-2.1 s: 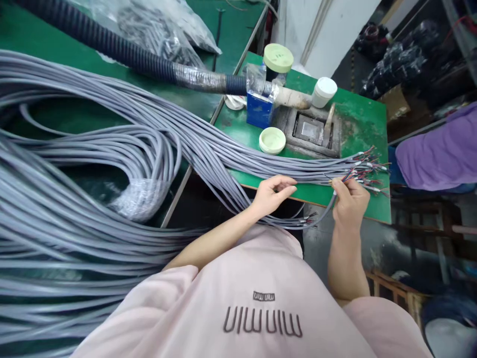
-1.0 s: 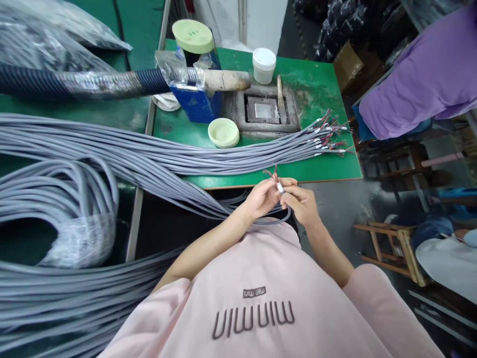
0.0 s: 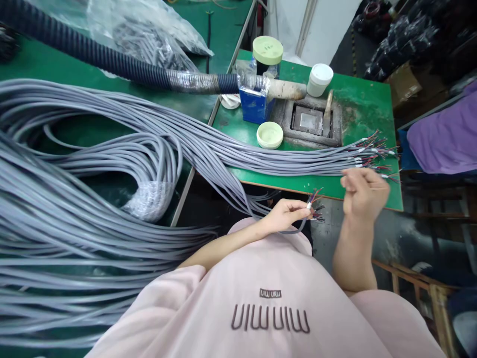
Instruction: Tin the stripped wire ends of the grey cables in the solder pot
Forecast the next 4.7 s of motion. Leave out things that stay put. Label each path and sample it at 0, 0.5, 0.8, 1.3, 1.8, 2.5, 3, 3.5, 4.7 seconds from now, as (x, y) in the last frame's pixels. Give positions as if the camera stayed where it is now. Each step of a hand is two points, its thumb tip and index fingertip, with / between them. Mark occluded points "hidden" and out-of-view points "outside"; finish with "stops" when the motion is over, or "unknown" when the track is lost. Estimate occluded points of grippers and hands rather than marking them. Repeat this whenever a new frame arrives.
grey cable with stripped wire ends: (303, 225) (300, 221) (296, 216) (298, 211) (350, 177) (319, 157) (317, 161) (347, 125) (357, 137)
left hand: (313, 211)/(314, 213) (306, 208)/(310, 212) (296, 194)/(303, 196) (288, 176)/(295, 180) (289, 249)/(295, 255) (290, 190)/(293, 187) stops
right hand: (346, 173)/(341, 175) (300, 188)/(299, 194) (310, 182)/(307, 181) (300, 197)/(287, 191) (334, 113)/(324, 110) (270, 108)/(268, 112) (270, 110)/(270, 114) (334, 87)/(330, 90) (339, 94)/(332, 97)

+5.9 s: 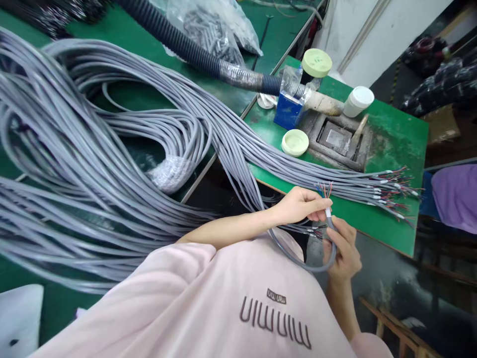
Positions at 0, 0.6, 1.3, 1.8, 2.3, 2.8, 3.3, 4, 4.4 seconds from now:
grey cable with stripped wire ends: (322, 268) (322, 258) (321, 254) (321, 253) (327, 246) (330, 236) (328, 229) (350, 195) (349, 189)
left hand: (336, 201)/(327, 215) (342, 212)/(328, 213) (344, 204)/(329, 202) (342, 203)/(333, 202) (340, 204)/(330, 204) (338, 206)/(330, 206) (334, 200)/(327, 200) (305, 181)/(308, 182) (305, 181)/(308, 181)
right hand: (324, 238)/(326, 232) (335, 225)/(323, 231) (330, 214)/(319, 220) (329, 214)/(319, 221) (335, 207)/(331, 207) (332, 206)/(331, 207) (336, 197)/(333, 200) (350, 140)/(355, 147) (345, 139)/(348, 143)

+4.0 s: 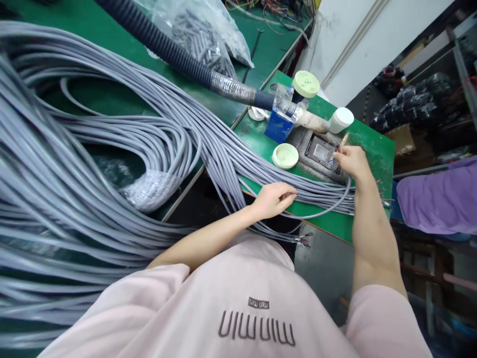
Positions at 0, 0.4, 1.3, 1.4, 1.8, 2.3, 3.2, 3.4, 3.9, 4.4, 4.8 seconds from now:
grey cable with stripped wire ends: (334, 206) (333, 199) (341, 210) (342, 218) (339, 235) (338, 241) (313, 270) (312, 271) (312, 271) (310, 271) (306, 271)
left hand: (295, 196)/(298, 196) (296, 195)/(298, 195) (294, 196)/(298, 196) (294, 197)/(298, 197) (295, 200)/(297, 200) (295, 201)/(297, 201) (318, 222)/(312, 221) (315, 226)/(310, 223) stops
right hand: (334, 155)/(338, 161) (329, 153)/(332, 157) (335, 156)/(333, 153) (336, 168)/(334, 155) (330, 194)/(330, 170) (329, 202)/(327, 176) (313, 226)/(317, 199) (314, 225)/(318, 200) (315, 229)/(313, 200) stops

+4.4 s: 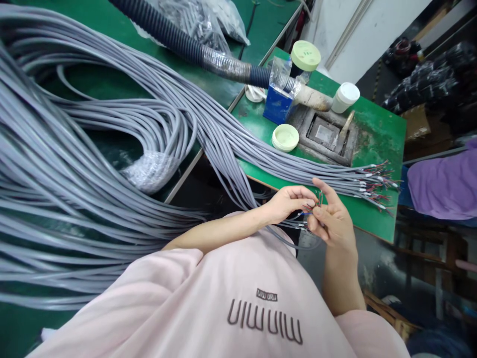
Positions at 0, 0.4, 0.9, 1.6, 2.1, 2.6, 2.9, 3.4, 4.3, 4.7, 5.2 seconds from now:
grey cable with stripped wire ends: (312, 248) (307, 248) (311, 242) (300, 217) (287, 220) (299, 219) (303, 217) (314, 219) (314, 212) (319, 195) (316, 189)
left hand: (317, 204)/(315, 202) (317, 202)/(312, 203) (313, 198)/(310, 200) (310, 205)/(306, 203) (299, 210)/(299, 209) (309, 199)/(309, 197) (320, 195)/(316, 196) (331, 193)/(326, 193) (322, 183)/(318, 183) (281, 163)/(283, 161) (279, 166)/(282, 164)
right hand: (313, 207)/(313, 180) (312, 207)/(312, 181) (312, 201)/(313, 186) (310, 206)/(312, 210) (302, 217)/(299, 217) (307, 206)/(311, 201) (311, 203)/(318, 192) (330, 198)/(330, 194) (329, 179)/(326, 182) (309, 136)/(313, 143) (288, 133)/(294, 136)

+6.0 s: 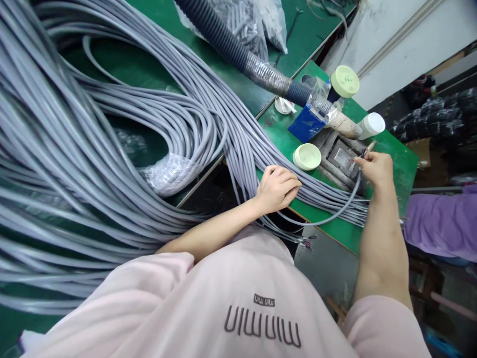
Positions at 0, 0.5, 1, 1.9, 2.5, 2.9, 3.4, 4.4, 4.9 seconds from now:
grey cable with stripped wire ends: (344, 207) (344, 207) (346, 208) (316, 241) (302, 228) stops
left hand: (298, 188)/(302, 187) (298, 188)/(302, 187) (298, 188)/(301, 187) (314, 204)/(310, 215) (318, 221)/(301, 225) (321, 222)/(310, 229) (320, 225)/(310, 233) (317, 218)/(306, 217) (315, 215)/(308, 218)
right hand: (353, 158)/(363, 165) (351, 160)/(358, 166) (352, 159)/(358, 165) (312, 220)/(311, 208) (295, 228)/(292, 241) (295, 230)/(293, 241) (296, 231)/(291, 234) stops

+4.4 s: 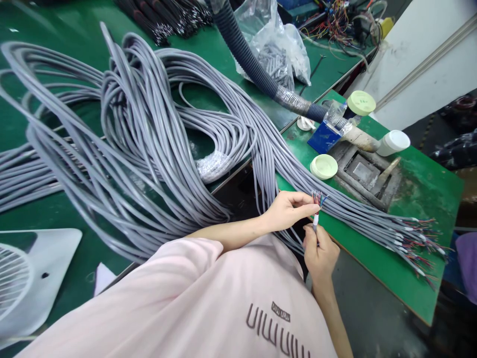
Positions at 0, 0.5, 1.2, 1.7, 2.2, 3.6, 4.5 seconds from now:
grey cable with stripped wire ends: (315, 228) (316, 228) (315, 228) (316, 229) (314, 229) (343, 221) (361, 221)
left hand: (325, 210)/(316, 213) (323, 207)/(319, 214) (321, 208)/(315, 211) (315, 208)/(314, 207) (316, 201)/(314, 201) (311, 190)/(313, 190) (310, 191)/(314, 191)
right hand: (307, 229)/(302, 233) (308, 230)/(303, 235) (308, 230)/(303, 234) (309, 231)/(303, 236) (307, 231)/(301, 237) (335, 165)/(338, 169) (378, 172)/(380, 178)

